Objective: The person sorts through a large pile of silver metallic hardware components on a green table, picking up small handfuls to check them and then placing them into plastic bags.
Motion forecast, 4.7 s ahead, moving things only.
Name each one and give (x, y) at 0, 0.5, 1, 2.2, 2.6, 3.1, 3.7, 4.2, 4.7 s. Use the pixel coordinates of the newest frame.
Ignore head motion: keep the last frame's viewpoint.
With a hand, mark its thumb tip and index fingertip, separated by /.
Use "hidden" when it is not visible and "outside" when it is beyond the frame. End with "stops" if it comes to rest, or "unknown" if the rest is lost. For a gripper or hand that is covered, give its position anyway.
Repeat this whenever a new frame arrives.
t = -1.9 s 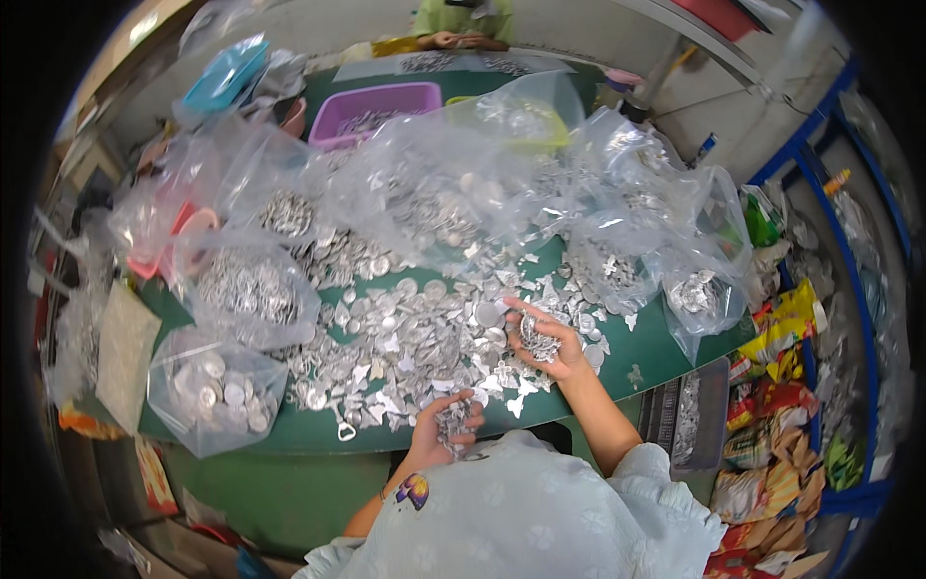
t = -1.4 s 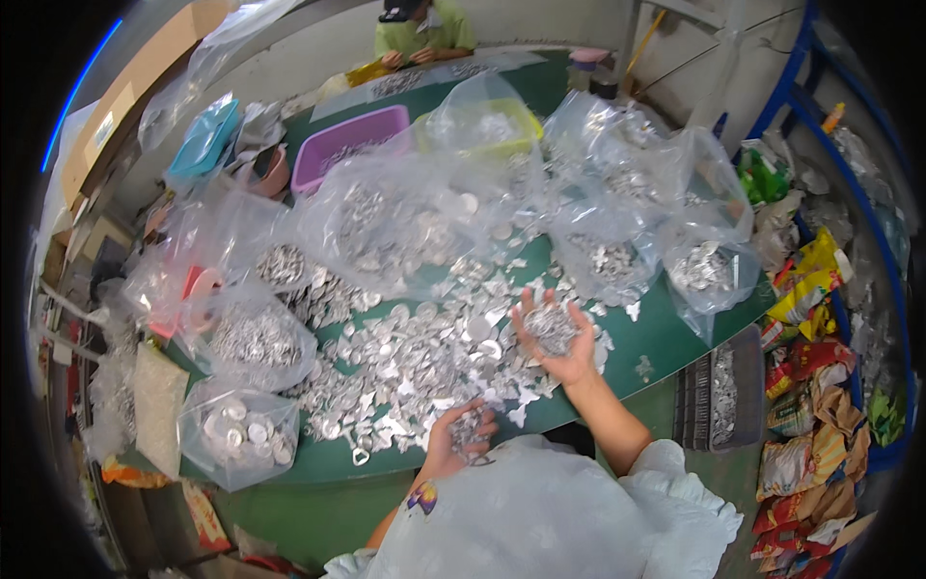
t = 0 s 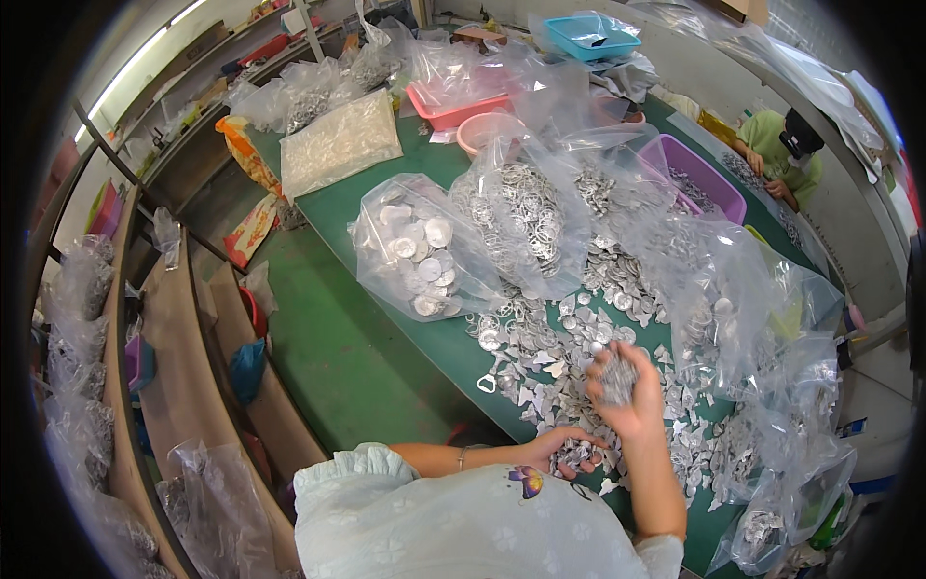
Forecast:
handful of small silver metal charms: (576, 455) (563, 442) (569, 455) (559, 445) stops
handful of silver ring-shaped pieces: hidden hidden hidden hidden hidden hidden hidden (597, 347) (624, 364)
left hand: (593, 437)/(606, 445) (581, 421)/(592, 429) (592, 435)/(601, 444) (574, 424)/(590, 431) stops
right hand: (625, 343)/(617, 347) (579, 177)/(566, 180) (594, 367)/(608, 332) (515, 313)/(519, 282) (548, 344)/(545, 323) (549, 316)/(556, 310) (586, 347)/(589, 335) (591, 347)/(589, 337) (626, 328)/(612, 334)

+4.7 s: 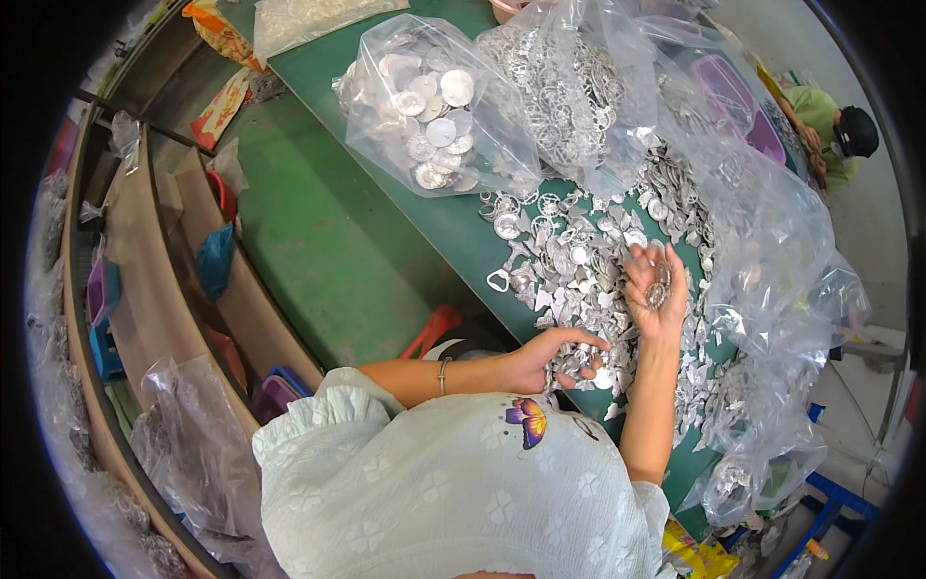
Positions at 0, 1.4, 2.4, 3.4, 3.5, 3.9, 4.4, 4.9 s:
handful of small silver metal charms: (573, 360) (571, 357) (571, 336) (572, 363) stops
handful of silver ring-shaped pieces: (657, 285) hidden (610, 316) (613, 265) (613, 264) (613, 244) (563, 205) (575, 212)
left hand: (595, 338)/(607, 349) (589, 334)/(605, 345) (585, 314)/(596, 317) (589, 340)/(601, 344) stops
right hand: (666, 246)/(650, 249) (551, 217)/(559, 193) (602, 310)/(609, 313) (550, 235)/(557, 218) (550, 236)/(557, 219) (607, 225)/(603, 213) (543, 206)/(552, 208) (501, 211)/(515, 183)

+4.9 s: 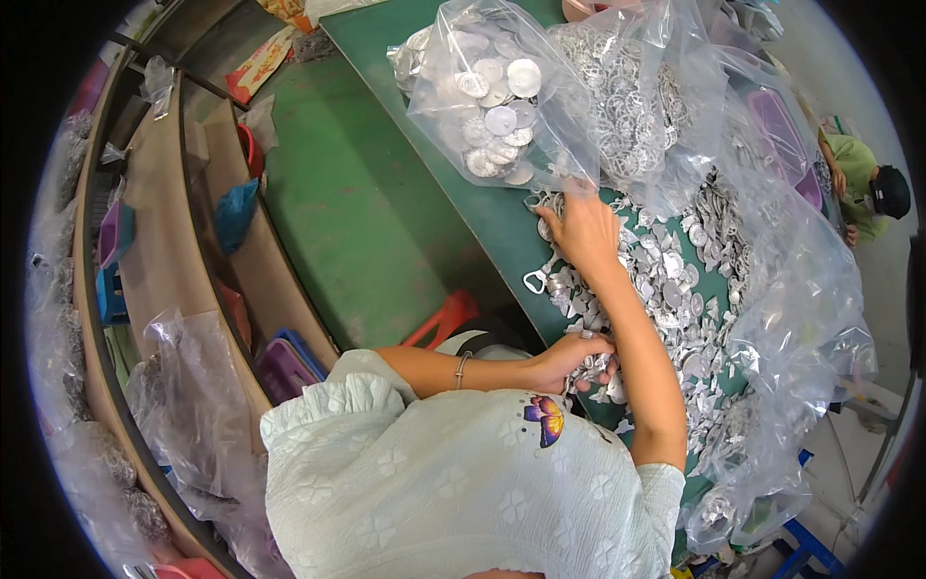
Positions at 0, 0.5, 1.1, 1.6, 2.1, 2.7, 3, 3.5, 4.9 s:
handful of small silver metal charms: (592, 369) (594, 369) (588, 393) (580, 357) (589, 371) (607, 393) (605, 398) (632, 404) (622, 411)
handful of silver ring-shaped pieces: (620, 224) (632, 234) (703, 375) (730, 469) (743, 499) (710, 456) (688, 429) (684, 437) (679, 436)
left hand: (614, 348)/(619, 356) (616, 348)/(622, 356) (617, 380)/(618, 390) (605, 343)/(607, 352) (613, 356)/(616, 365) (632, 374)/(635, 384) (629, 378)/(636, 393) (659, 386)/(667, 398) (653, 393)/(649, 403)
right hand: (546, 210)/(564, 183) (617, 225)/(621, 213) (571, 268)/(562, 255) (737, 451)/(739, 450) (759, 494)/(763, 489) (701, 401)/(708, 403) (678, 422)/(686, 414) (688, 428)/(689, 431) (698, 419)/(694, 416)

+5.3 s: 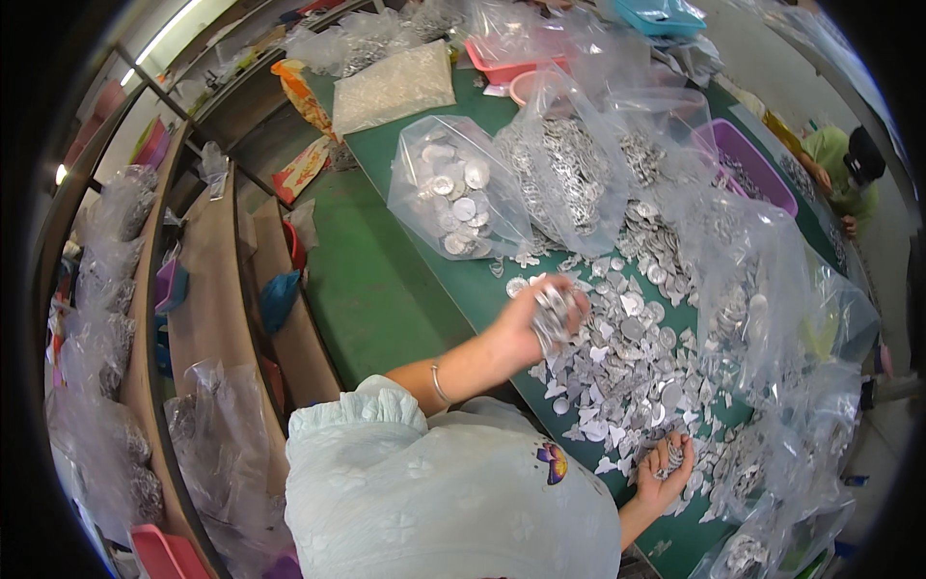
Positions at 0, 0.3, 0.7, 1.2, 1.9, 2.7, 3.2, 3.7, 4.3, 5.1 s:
handful of small silver metal charms: (553, 316) (500, 260) (639, 211) hidden hidden hidden hidden hidden hidden hidden
handful of silver ring-shaped pieces: (668, 460) (669, 455) (669, 454) (675, 445) (618, 347) hidden hidden hidden hidden hidden
left hand: (561, 278)/(563, 287) (504, 217)/(506, 228) (635, 171)/(645, 181) (658, 280)/(671, 272) (627, 317)/(635, 324) (623, 364)/(647, 350) (589, 300)/(597, 291) (568, 364)/(593, 340) (569, 303)/(578, 280) (548, 331)/(563, 318)
right hand: (691, 440)/(685, 440) (689, 436)/(684, 435) (688, 438)/(685, 437) (698, 437)/(693, 425) (664, 426)/(663, 418) (615, 404)/(643, 378) (670, 415)/(680, 411) (676, 376)/(682, 369) (652, 391)/(668, 376) (611, 352)/(625, 332)

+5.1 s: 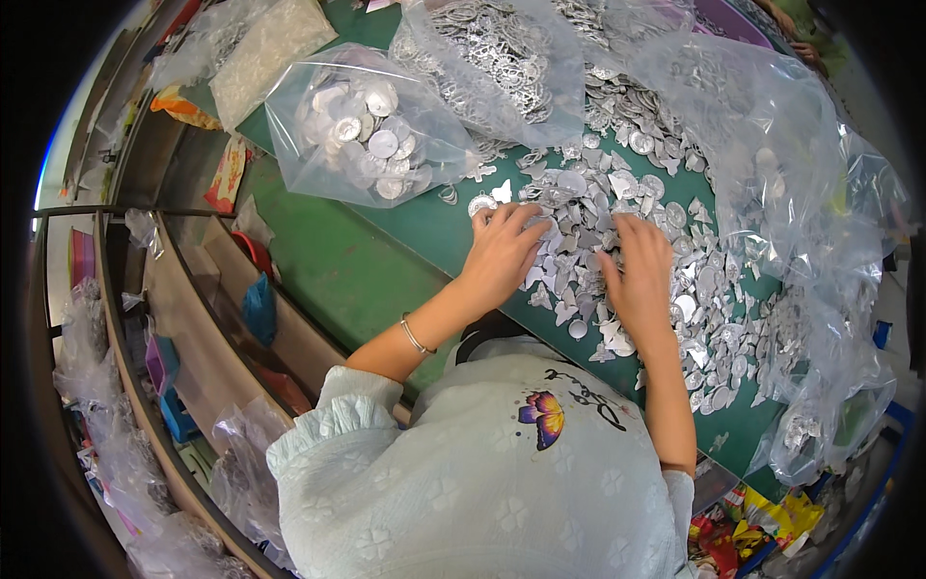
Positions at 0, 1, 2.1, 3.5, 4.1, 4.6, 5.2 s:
small bunch of flat silver pieces: hidden (514, 197) (566, 288) (556, 286) (556, 304) (547, 304) (533, 306)
left hand: (534, 246)/(546, 227) (522, 207)/(526, 178) (566, 264)/(590, 261) (563, 248)/(579, 265) (568, 278)/(585, 274) (565, 284)/(573, 295) (554, 277)/(560, 292)
right hand: (615, 252)/(625, 225) (638, 220)/(644, 211) (593, 260)/(599, 249) (592, 213)/(592, 192) (593, 189)/(584, 177) (596, 179)/(605, 171) (587, 166)/(591, 157)

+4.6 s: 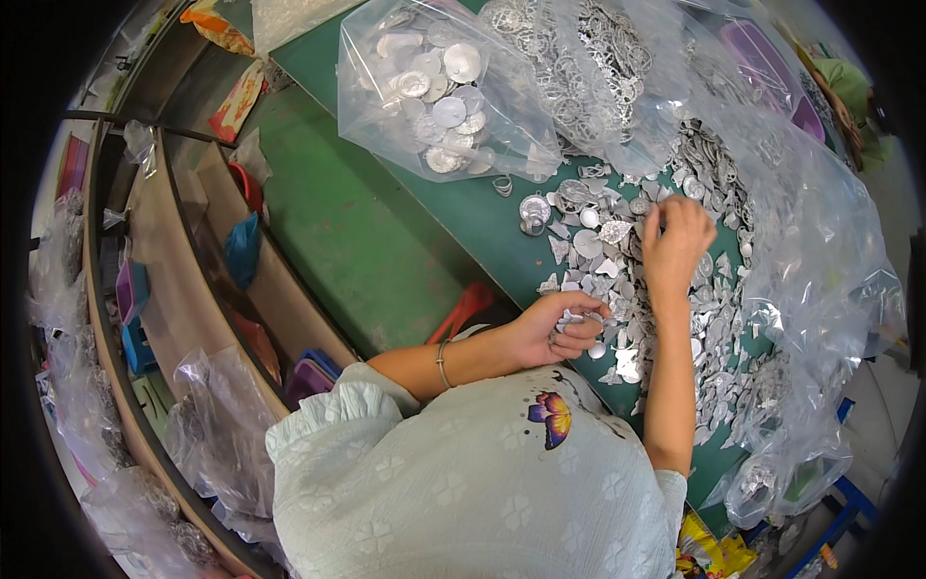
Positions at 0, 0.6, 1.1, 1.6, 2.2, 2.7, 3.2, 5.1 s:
small bunch of flat silver pieces: (576, 320) (562, 319) (566, 323) (572, 322) (572, 323) (572, 330) (592, 346) (572, 329)
few small silver metal pieces: hidden (668, 221) (660, 210) (651, 200) (653, 300) (685, 347) (717, 413) hidden
left hand: (597, 304)/(604, 318) (589, 295)/(593, 312) (588, 298)/(593, 314) (593, 298)/(599, 314) (599, 299)/(605, 313) (602, 307)/(606, 317) (618, 326)/(621, 336) (602, 309)/(610, 317)
right hand: (649, 211)/(659, 206) (646, 198)/(652, 190) (603, 167)/(611, 160) (661, 203)/(656, 196) (669, 278)/(649, 271) (703, 317)/(689, 338) (736, 403)/(726, 402) (746, 102)/(758, 81)

